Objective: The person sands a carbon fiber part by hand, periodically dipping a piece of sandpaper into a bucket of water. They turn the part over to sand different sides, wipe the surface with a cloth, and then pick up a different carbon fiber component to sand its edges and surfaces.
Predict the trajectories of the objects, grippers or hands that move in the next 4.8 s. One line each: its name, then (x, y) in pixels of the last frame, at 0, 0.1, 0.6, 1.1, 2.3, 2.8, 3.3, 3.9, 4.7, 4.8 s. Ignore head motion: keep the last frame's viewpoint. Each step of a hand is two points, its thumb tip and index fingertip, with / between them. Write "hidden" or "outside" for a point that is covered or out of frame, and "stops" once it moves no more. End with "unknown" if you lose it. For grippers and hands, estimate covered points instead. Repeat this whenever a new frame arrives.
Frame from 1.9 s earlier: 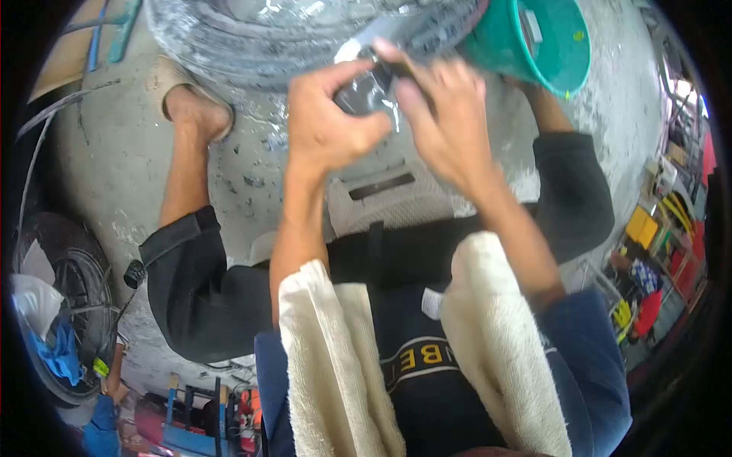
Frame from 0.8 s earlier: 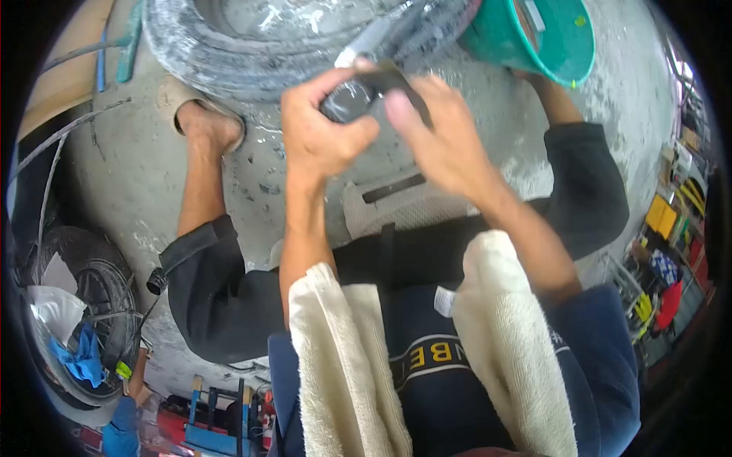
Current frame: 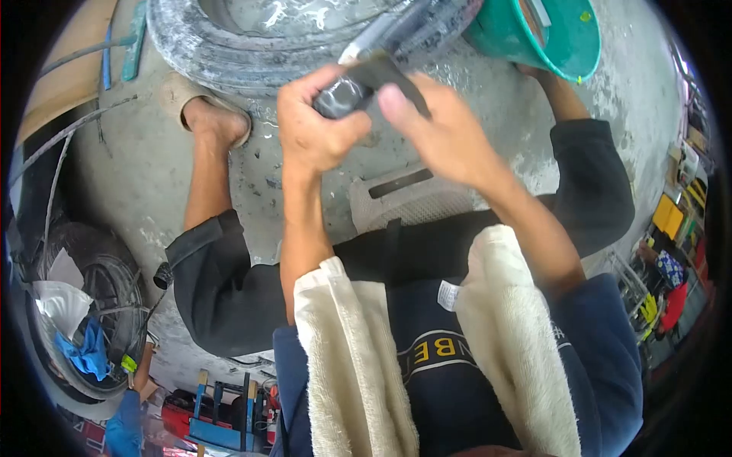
black carbon fiber cover with silver lining: (372, 53) (374, 58) (372, 59) (366, 67) (478, 50) (457, 76) (382, 82) (407, 69) (433, 36) (484, 46)
dark folded sandpaper: (395, 80) (410, 106) (401, 104) (392, 27) (605, 5) (560, 14) (407, 91) (469, 107) (531, 122) (568, 121)
left hand: (365, 113)/(366, 78) (364, 110)/(363, 80) (358, 105)/(360, 74) (357, 109)/(359, 71) (416, 35)/(424, 35) (390, 80)/(403, 73) (337, 79)/(368, 87) (376, 61)/(378, 99) (300, 0)/(379, 28) outside/(434, 22)
right hand: (386, 95)/(373, 92) (397, 109)/(383, 103) (386, 114)/(368, 92) (397, 50)/(385, 26) (604, 17)/outside (568, 47)/outside (391, 115)/(373, 61) (447, 133)/(434, 71) (515, 130)/(510, 86) (552, 127)/(560, 77)

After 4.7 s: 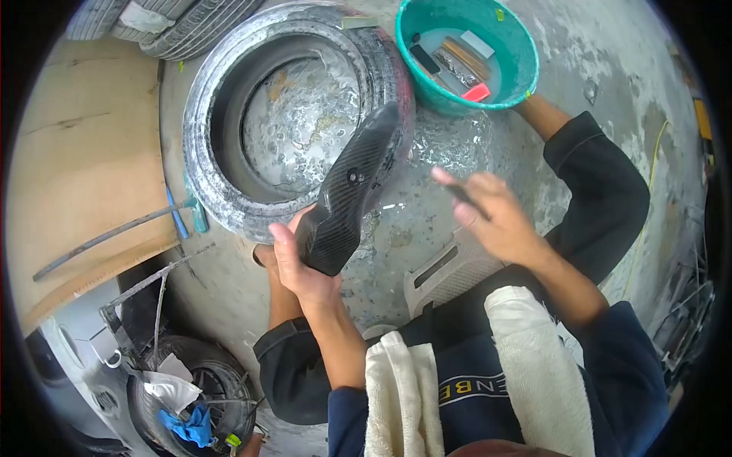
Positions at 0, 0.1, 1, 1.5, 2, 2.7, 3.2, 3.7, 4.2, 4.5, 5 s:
black carbon fiber cover with silver lining: (351, 189) (374, 183) (375, 187) (382, 189) (379, 195) (392, 188) (382, 197) stops
dark folded sandpaper: (463, 197) (477, 184) (388, 209) (402, 221) (438, 206) (414, 217) (437, 155) (416, 230) (412, 226) (417, 230) (405, 219)
left hand: (264, 225)/(321, 201) (256, 233)/(331, 196) (357, 214)/(368, 211) (363, 218)/(375, 208) (329, 205)/(362, 195) (380, 214)/(383, 203) (334, 215)/(364, 197) (364, 215)/(373, 205) (356, 215)/(374, 203) (361, 214)/(375, 205) (355, 215)/(368, 206)
right hand: (451, 213)/(432, 179) (465, 200)/(448, 153) (383, 223)/(363, 193) (400, 237)/(382, 209) (421, 221)/(405, 181) (407, 223)/(385, 200) (423, 173)/(409, 135) (406, 241)/(385, 214) (403, 243)/(380, 216) (405, 240)/(385, 212) (399, 239)/(378, 212)

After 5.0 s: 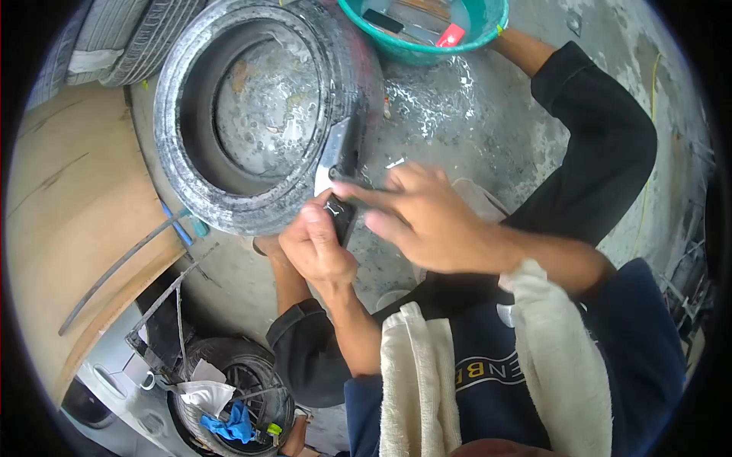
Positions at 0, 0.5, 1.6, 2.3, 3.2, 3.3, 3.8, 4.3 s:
black carbon fiber cover with silver lining: (343, 169) (336, 176) (361, 164) (337, 173) (328, 188) (326, 182) stops
dark folded sandpaper: (372, 194) (347, 140) (405, 283) (372, 228) (382, 205) (367, 205) (355, 210) (367, 210)
left hand: (313, 204)/(333, 186) (275, 206)/(325, 183) (254, 295)/(309, 220) (250, 267)/(311, 198) (292, 284)/(317, 204) (293, 264)/(320, 202) (300, 221)/(326, 197) (311, 216)/(328, 196)
right hand: (368, 218)/(342, 192) (349, 168)/(319, 141) (431, 290)/(356, 269) (387, 255)/(333, 226) (382, 218)/(339, 198) (373, 230)/(332, 205) (352, 225)/(320, 195) (361, 226)/(337, 199)

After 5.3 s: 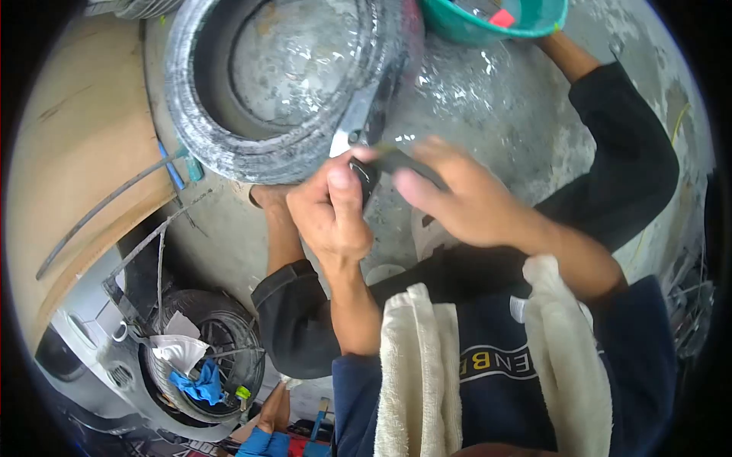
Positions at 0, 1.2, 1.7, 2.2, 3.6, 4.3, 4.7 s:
black carbon fiber cover with silver lining: (364, 128) (336, 153) (351, 125) (348, 126) (355, 129) (337, 108) (385, 132)
dark folded sandpaper: (406, 167) (384, 287) outside outside (369, 114) (505, 78) (566, 142)
left hand: (340, 158)/(361, 146) (256, 344)/(299, 201) (251, 202)/(318, 146) (356, 171)/(336, 144) (351, 167)/(348, 136) (412, 269)/(381, 233) (394, 274)/(353, 254)
right hand: (398, 182)/(373, 163) (429, 245)/(314, 231) outside (453, 7)/outside (361, 143)/(338, 122) outside (557, 77)/outside

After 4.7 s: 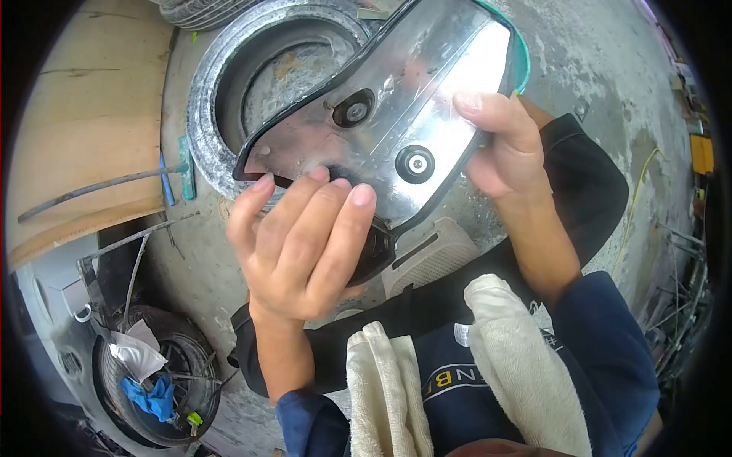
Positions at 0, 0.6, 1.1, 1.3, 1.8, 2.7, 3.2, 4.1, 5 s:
black carbon fiber cover with silver lining: (389, 128) (390, 125) (349, 142) (336, 163) (340, 163) (336, 162) (350, 167) (344, 164) (352, 162)
dark folded sandpaper: (485, 137) (446, 110) (423, 97) (398, 151) (346, 195) (345, 184) (429, 182) (402, 203) (372, 177)
left hand: (379, 242)/(362, 192) (402, 247)/(368, 194) (369, 223)/(347, 195) (326, 210)/(316, 191) (311, 194)/(323, 185) (307, 188)/(317, 180) (375, 196)/(362, 183) (367, 193)/(357, 182) (347, 189)/(346, 182)
right hand: (470, 98)/(417, 46) (475, 71)/(425, 40) (415, 69)/(395, 79) (375, 174)/(377, 112) (336, 194)/(336, 197) (340, 190)/(345, 221) (413, 193)/(403, 158) (398, 204)/(382, 183) (376, 179)/(383, 216)

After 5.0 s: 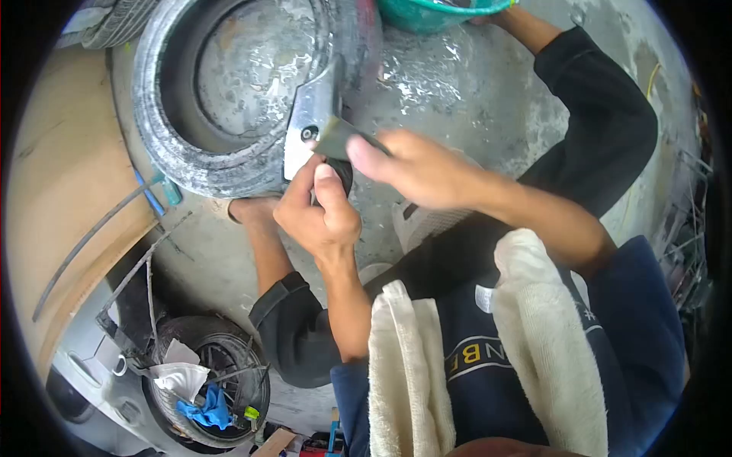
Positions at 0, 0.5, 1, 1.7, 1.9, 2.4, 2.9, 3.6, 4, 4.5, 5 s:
black carbon fiber cover with silver lining: (319, 123) (270, 158) (291, 142) (257, 161) (275, 161) (274, 167) (291, 154) (290, 154) (287, 155) (299, 139) (304, 130)
dark folded sandpaper: (347, 141) (425, 185) (321, 212) (303, 247) (300, 234) (389, 182) (287, 189) (459, 54) (343, 122) (323, 176) outside
left hand: (320, 163)/(320, 149) (200, 288)/(218, 215) (269, 214)/(289, 182) (246, 272)/(269, 218) (259, 251)/(285, 205) (209, 238)/(234, 203) (262, 192)/(293, 200) (202, 236)/(225, 192) (211, 227)/(232, 182) (284, 187)/(288, 161) (227, 195)/(240, 165)
right hand: (351, 146)/(375, 184) (430, 231)/(379, 179) (312, 228)/(285, 199) (310, 272)/(261, 233) (305, 254)/(264, 212) (389, 211)/(346, 175) (294, 202)/(269, 174) (465, 43)/(452, 79) (341, 151)/(305, 113) (320, 180)/(312, 166) (305, 24)/outside

